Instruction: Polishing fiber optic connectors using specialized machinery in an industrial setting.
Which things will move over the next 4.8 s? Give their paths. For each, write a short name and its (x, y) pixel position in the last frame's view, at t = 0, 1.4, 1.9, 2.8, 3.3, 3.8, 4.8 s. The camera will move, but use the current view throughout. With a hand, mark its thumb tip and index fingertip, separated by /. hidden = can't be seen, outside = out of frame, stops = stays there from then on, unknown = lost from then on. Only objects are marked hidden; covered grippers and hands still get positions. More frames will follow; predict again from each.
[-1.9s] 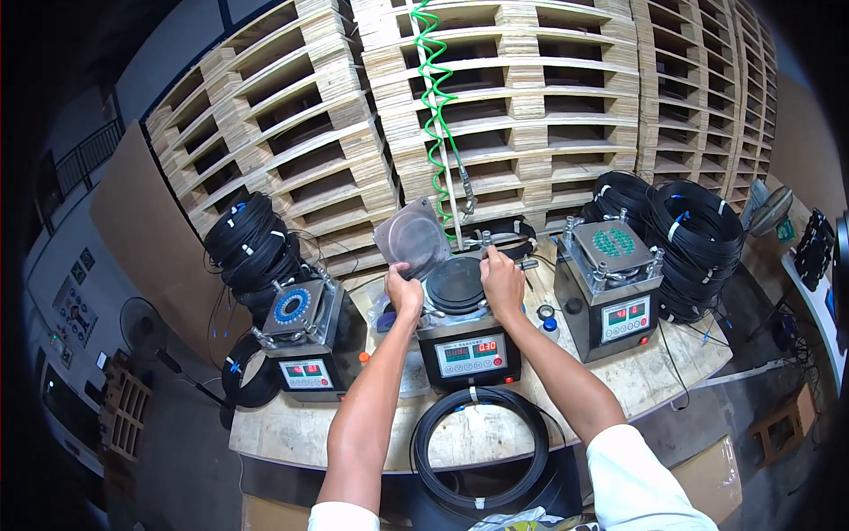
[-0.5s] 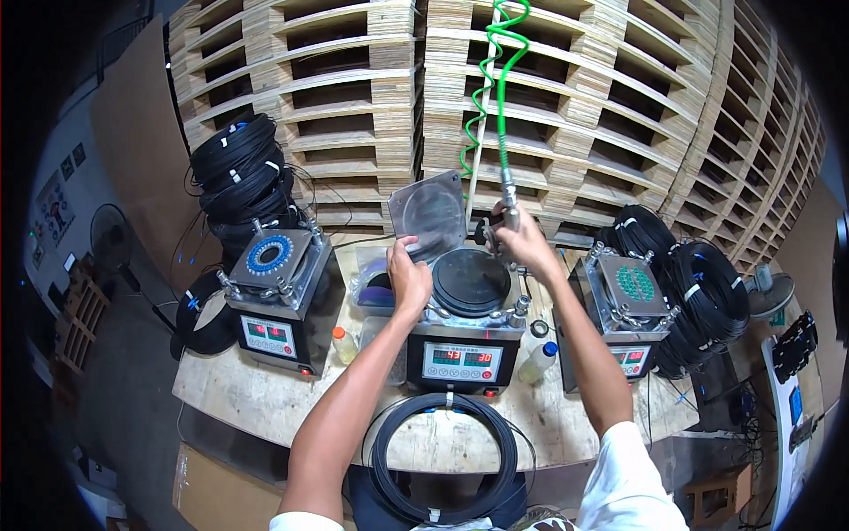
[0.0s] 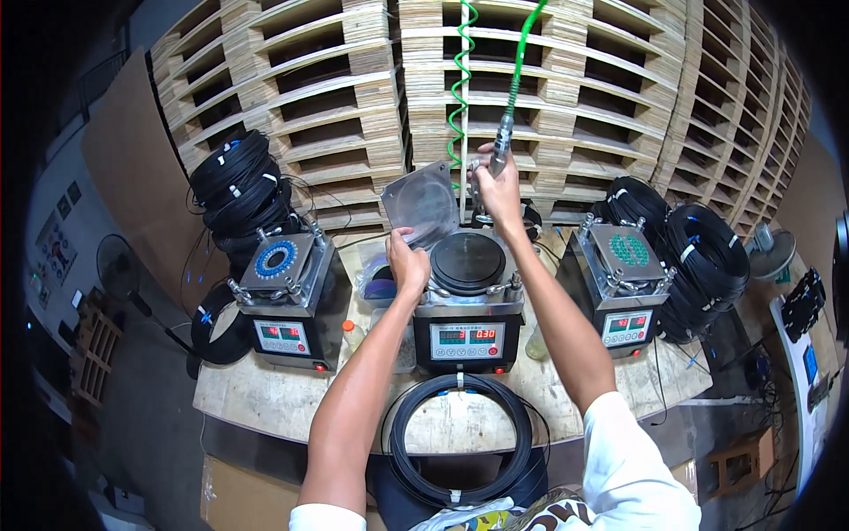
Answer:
clear plastic bottle with blue cap: (536, 345) (536, 345) (551, 273) (467, 231) (455, 246) (506, 241) (554, 344)
right hand: (481, 167)/(486, 152) (556, 336)/(565, 307) (546, 280)/(559, 258) (494, 236)/(481, 218) (483, 245)/(468, 229) (519, 264)/(524, 241) (542, 341)/(563, 322)

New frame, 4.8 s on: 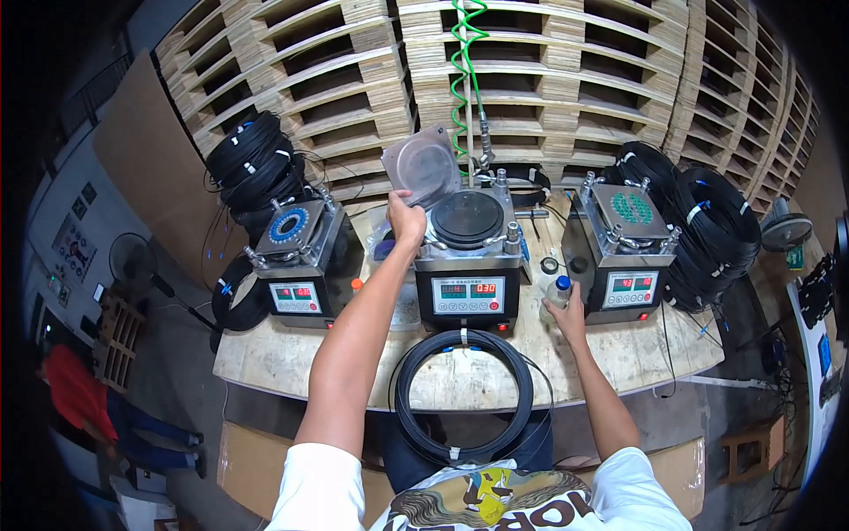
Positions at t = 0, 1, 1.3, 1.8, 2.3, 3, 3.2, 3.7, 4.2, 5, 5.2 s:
square metal polishing plate with green sockets: (423, 167) (415, 174) (442, 173) (468, 148) (462, 187) (462, 202) (467, 206) stops
left hand: (416, 210)/(409, 194) (420, 210)/(418, 207) (426, 208)/(423, 204) (434, 167)/(433, 154) (432, 186)/(427, 170) (437, 203)/(429, 189) (438, 208)/(431, 196) (418, 214)/(411, 203) (427, 364)/(409, 348) (430, 362)/(421, 359) (430, 364)/(422, 362)
right hand: (546, 300)/(568, 281) (412, 133)/(419, 136) (429, 133)/(446, 142) (514, 125)/(520, 111) (503, 180)/(507, 172) (503, 194)/(509, 189) (506, 199)/(512, 191) (512, 207)/(514, 200) (509, 362)/(524, 345) (506, 358)/(514, 337) (508, 357)/(513, 337)

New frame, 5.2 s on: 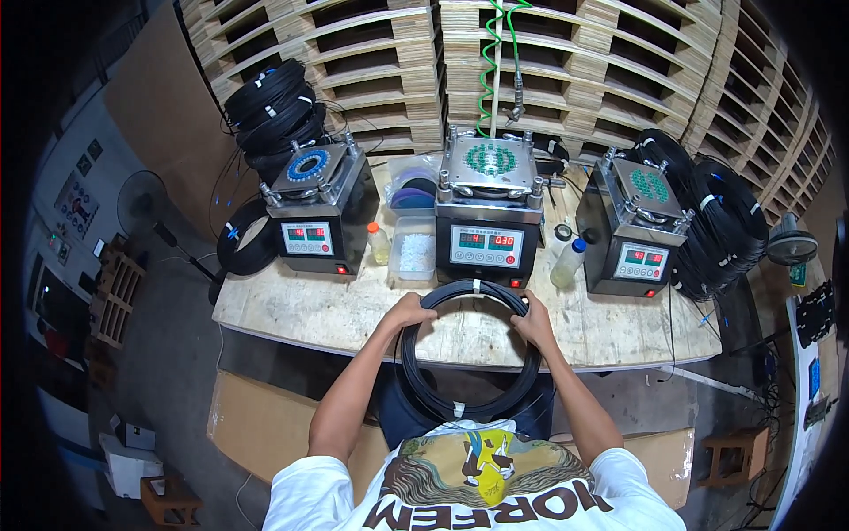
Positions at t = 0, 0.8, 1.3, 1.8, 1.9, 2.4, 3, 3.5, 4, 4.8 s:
black fiber cable coil with blue connectors: (470, 350) (468, 351) (466, 357) (424, 347) (389, 330) (276, 229) (263, 176) (262, 193) (238, 204) (270, 193)
left hand: (437, 317)/(429, 315) (435, 320)/(429, 300) (436, 327)/(435, 313) (393, 317)/(380, 298) (361, 300)/(345, 275) (270, 231)/(249, 200) (273, 173)/(277, 166) (268, 174)/(272, 168) (203, 192)/(202, 180) (303, 142)/(305, 143)
right hand: (516, 317)/(522, 297) (516, 319)/(523, 296) (512, 319)/(517, 292) (484, 303)/(482, 273) (455, 279)/(452, 245) (346, 209)/(341, 176) (326, 179)/(352, 154) (359, 161)/(365, 160) (420, 133)/(418, 112) (339, 142)/(340, 139)

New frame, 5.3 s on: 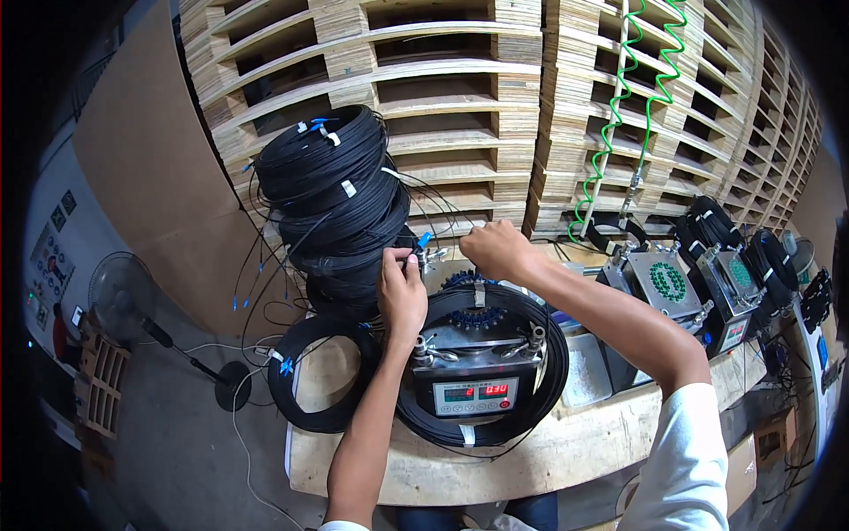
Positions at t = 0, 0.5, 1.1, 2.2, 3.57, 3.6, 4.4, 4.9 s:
left hand: (416, 256)/(411, 255) (449, 254)/(444, 246) (467, 265)/(460, 255) (463, 271)/(459, 259) (481, 215)/(475, 233) (481, 215)/(475, 233) (452, 204)/(468, 232) (407, 220)/(414, 225)
right hand: (489, 259)/(485, 254) (496, 272)/(488, 250) (512, 271)/(507, 258) (508, 260)/(503, 253) (526, 238)/(519, 227) (522, 237)/(516, 231) (513, 260)/(536, 222) (512, 263)/(541, 229)

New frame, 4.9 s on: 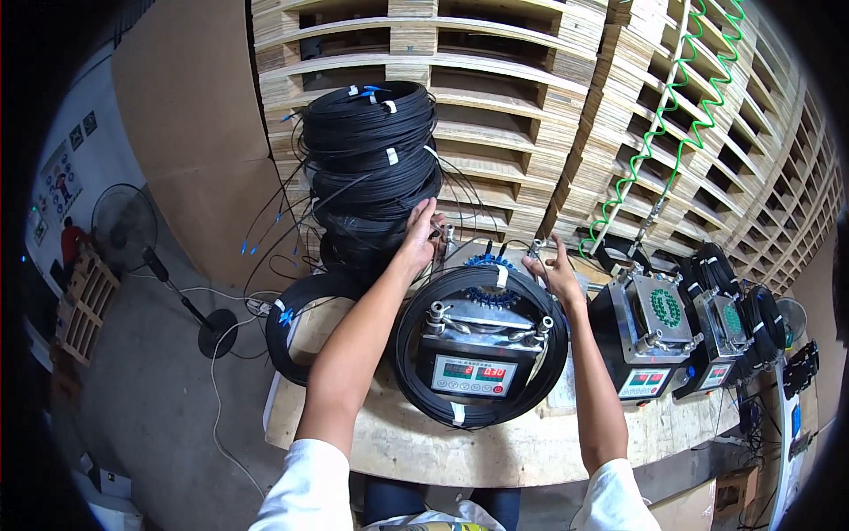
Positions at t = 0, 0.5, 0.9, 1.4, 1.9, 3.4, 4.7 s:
left hand: (429, 198)/(433, 204) (433, 213)/(431, 224) (433, 217)/(426, 214) (460, 352)/(450, 327) (424, 329)/(427, 306) (411, 317)/(401, 319) (414, 319)/(407, 316)
right hand: (521, 257)/(552, 233) (549, 267)/(561, 249) (560, 271)/(563, 258) (571, 271)/(573, 259) (572, 271)/(573, 261) (537, 351)/(547, 349) (562, 327)/(568, 319)

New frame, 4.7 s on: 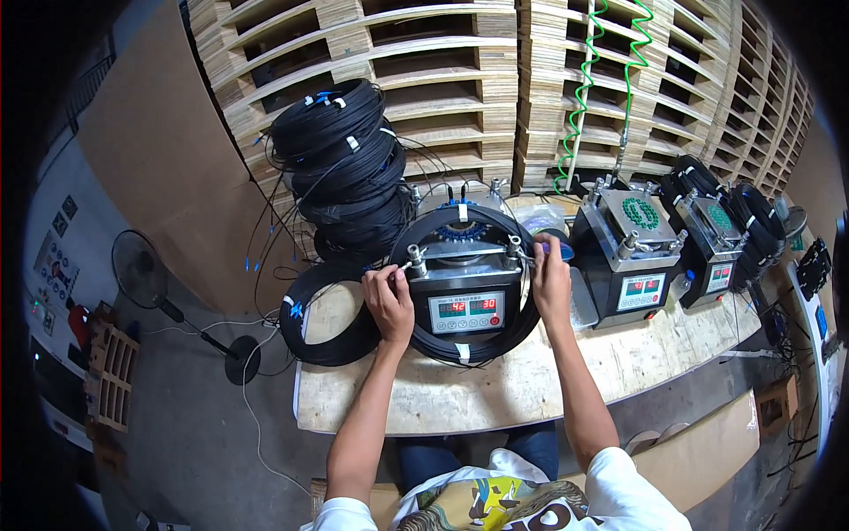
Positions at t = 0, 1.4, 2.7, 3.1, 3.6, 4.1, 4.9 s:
left hand: (402, 271)/(395, 270) (396, 271)/(384, 259) (389, 288)/(382, 271) (389, 292)/(381, 281) (391, 285)/(385, 281) (421, 305)/(402, 317) (401, 323)/(394, 327)
right hand: (536, 248)/(541, 242) (490, 324)/(529, 284) (541, 306)/(541, 293) (556, 274)/(552, 266) (530, 268)/(536, 259) (559, 272)/(561, 271) (541, 313)/(536, 310)

